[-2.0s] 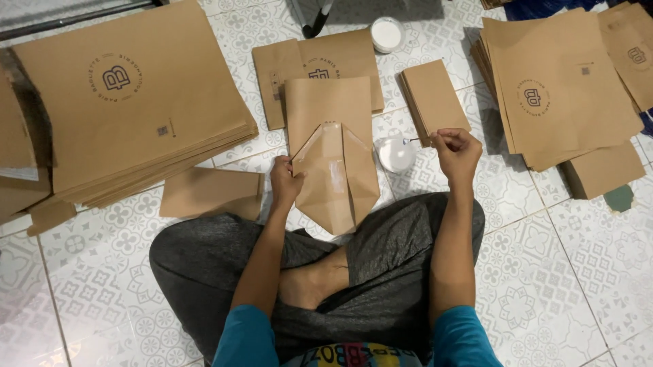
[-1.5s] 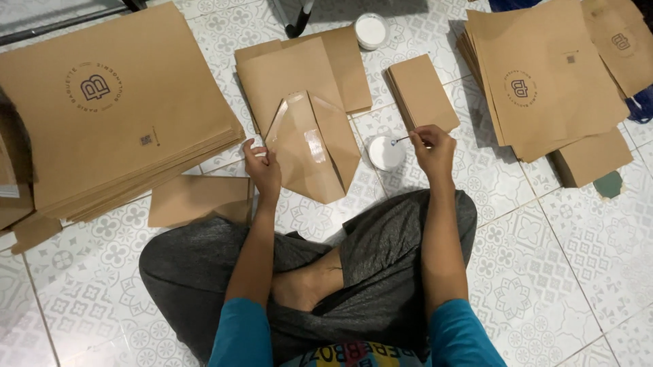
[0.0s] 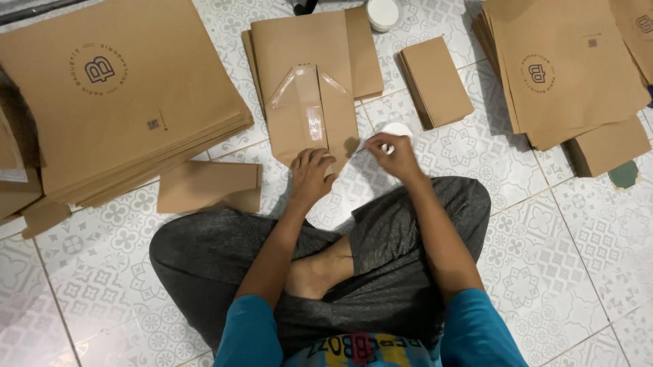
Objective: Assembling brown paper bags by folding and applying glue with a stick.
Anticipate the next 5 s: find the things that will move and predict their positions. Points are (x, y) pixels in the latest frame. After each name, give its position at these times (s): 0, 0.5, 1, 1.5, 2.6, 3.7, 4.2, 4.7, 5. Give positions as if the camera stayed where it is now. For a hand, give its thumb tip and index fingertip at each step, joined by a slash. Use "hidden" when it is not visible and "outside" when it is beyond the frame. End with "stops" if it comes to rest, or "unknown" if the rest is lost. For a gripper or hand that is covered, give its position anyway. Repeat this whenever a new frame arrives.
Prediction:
thin glue applicator stick: (360, 149) (352, 154) (354, 151) (362, 141) (343, 159) (401, 126) (409, 138) (413, 132) (380, 136)
left hand: (334, 176)/(334, 161) (335, 179)/(335, 159) (335, 179)/(334, 158) (335, 180)/(334, 158) (336, 179)/(335, 158) (344, 172)/(336, 153) (319, 164)/(319, 146) (314, 172)/(303, 158) (322, 172)/(305, 152)
right hand: (368, 147)/(367, 145) (359, 150)/(356, 148) (362, 147)/(359, 145) (369, 141)/(366, 140) (352, 159)/(349, 157) (407, 126)/(410, 124) (415, 137)/(416, 132) (423, 126)/(425, 123) (386, 129)/(389, 126)

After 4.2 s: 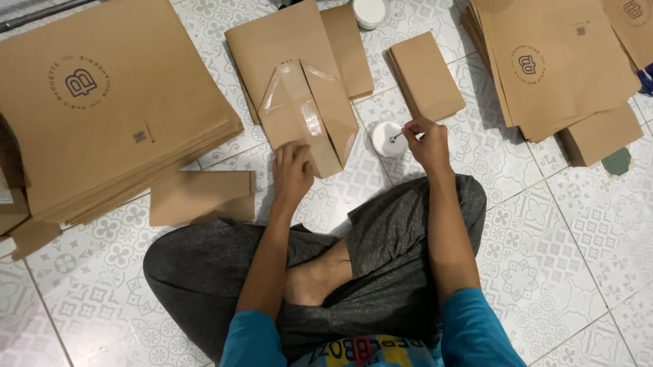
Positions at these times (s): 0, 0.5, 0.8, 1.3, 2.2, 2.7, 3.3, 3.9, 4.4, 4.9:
thin glue applicator stick: (400, 135) (403, 129) (371, 134) (333, 163) (332, 165) (305, 158) (305, 157) (300, 154) (326, 166) (395, 135)
left hand: (311, 165)/(310, 147) (307, 173)/(295, 160) (315, 172)/(296, 154) (317, 173)/(299, 153) (319, 174)/(299, 152) (318, 174)/(289, 152) (320, 172)/(291, 150) (319, 175)/(291, 151) (319, 177)/(290, 151) (325, 179)/(291, 153)
right hand: (406, 133)/(406, 128) (413, 122)/(415, 118) (376, 127)/(379, 123) (339, 161)/(337, 156) (336, 164)/(335, 160) (310, 154)/(310, 149) (305, 153)/(307, 151) (304, 150)/(304, 148) (327, 161)/(325, 157) (403, 132)/(404, 129)

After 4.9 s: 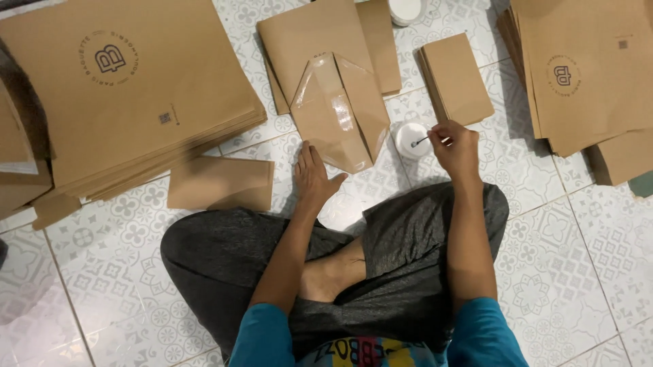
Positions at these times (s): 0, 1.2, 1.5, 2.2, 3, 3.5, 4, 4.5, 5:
thin glue applicator stick: (423, 139) (431, 132) (422, 131) (336, 151) (330, 152) (349, 161) (365, 160) (365, 163) (370, 162)
right hand: (432, 136)/(433, 133) (448, 122)/(452, 118) (440, 119)/(445, 111) (338, 147)/(338, 143) (332, 148)/(332, 145) (349, 157)/(348, 152) (371, 156)/(371, 154) (369, 161)/(369, 159) (373, 163)/(372, 160)

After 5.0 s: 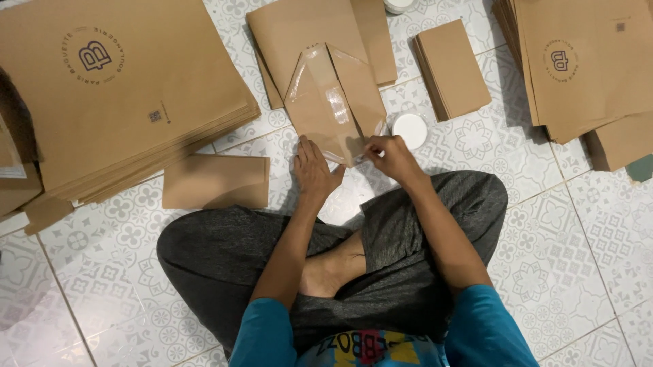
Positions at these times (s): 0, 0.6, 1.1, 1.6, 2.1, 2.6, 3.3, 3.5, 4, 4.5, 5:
thin glue applicator stick: (364, 154) (365, 147) (353, 160) (322, 144) (348, 160) (343, 149) (374, 140) (396, 131) (374, 140) (380, 127) (374, 142)
left hand: (344, 169)/(311, 142) (343, 168)/(310, 142) (339, 170)/(309, 142) (326, 167)/(308, 141) (322, 167)/(305, 142) (323, 166)/(306, 141) (326, 168)/(304, 142) stops
right hand: (366, 155)/(366, 152) (368, 144)/(368, 140) (354, 157)/(354, 151) (329, 146)/(328, 144) (350, 157)/(349, 153) (345, 149)/(345, 146) (381, 136)/(382, 133) (403, 129)/(403, 127) (380, 138)/(379, 135) (389, 130)/(388, 127) (383, 140)/(382, 139)

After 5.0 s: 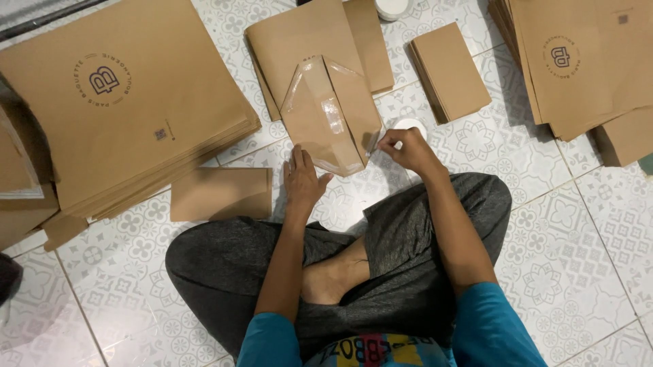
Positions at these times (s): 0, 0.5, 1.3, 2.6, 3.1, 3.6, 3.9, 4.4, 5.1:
brown paper bag with folded bottom: (314, 84) (316, 86) (316, 86) (316, 86) (316, 86) (316, 86) (316, 86) (316, 86) (303, 98)
thin glue applicator stick: (374, 150) (424, 121) (441, 152) (463, 144) (464, 142) (457, 142) (442, 136) (430, 137) (420, 143)
round tub of white glue: (410, 131) (410, 131) (410, 131) (410, 131) (400, 130) (414, 114) (412, 109) stops
left hand: (331, 175)/(305, 152) (328, 161)/(306, 151) (328, 142)/(323, 136) (412, 183)/(407, 168) (397, 177)/(385, 153) (415, 161)/(402, 136) (419, 166)/(404, 145) (358, 148)/(354, 136) (285, 132)/(264, 98)
right hand: (383, 148)/(382, 147) (436, 114)/(441, 112) (455, 143)/(457, 138) (472, 143)/(472, 135) (472, 140)/(472, 133) (467, 140)/(466, 132) (454, 132)/(454, 127) (441, 141)/(444, 131) (341, 109)/(329, 66)

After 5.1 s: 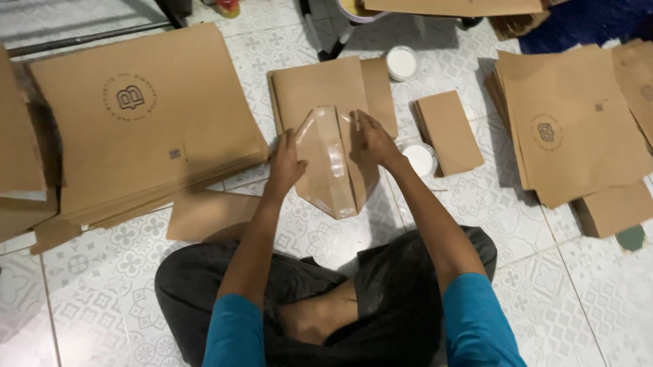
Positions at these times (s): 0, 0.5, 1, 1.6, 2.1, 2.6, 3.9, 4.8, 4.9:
brown paper bag with folded bottom: (328, 135) (338, 148) (336, 151) (338, 153) (342, 152) (340, 153) (338, 144) (337, 136) (337, 136)
left hand: (306, 162)/(292, 130) (308, 172)/(308, 150) (307, 185)/(311, 167) (312, 171)/(306, 164) (328, 184)/(322, 168) (320, 184)/(325, 173) (316, 211)/(313, 201) (311, 193)/(328, 183) (311, 192)/(326, 182)
right hand: (362, 148)/(357, 110) (361, 168)/(359, 150) (326, 182)/(312, 162) (369, 169)/(369, 160) (350, 181)/(350, 164) (348, 194)/(335, 188) (364, 219)/(363, 200) (351, 195)/(342, 181) (338, 199)/(330, 180)

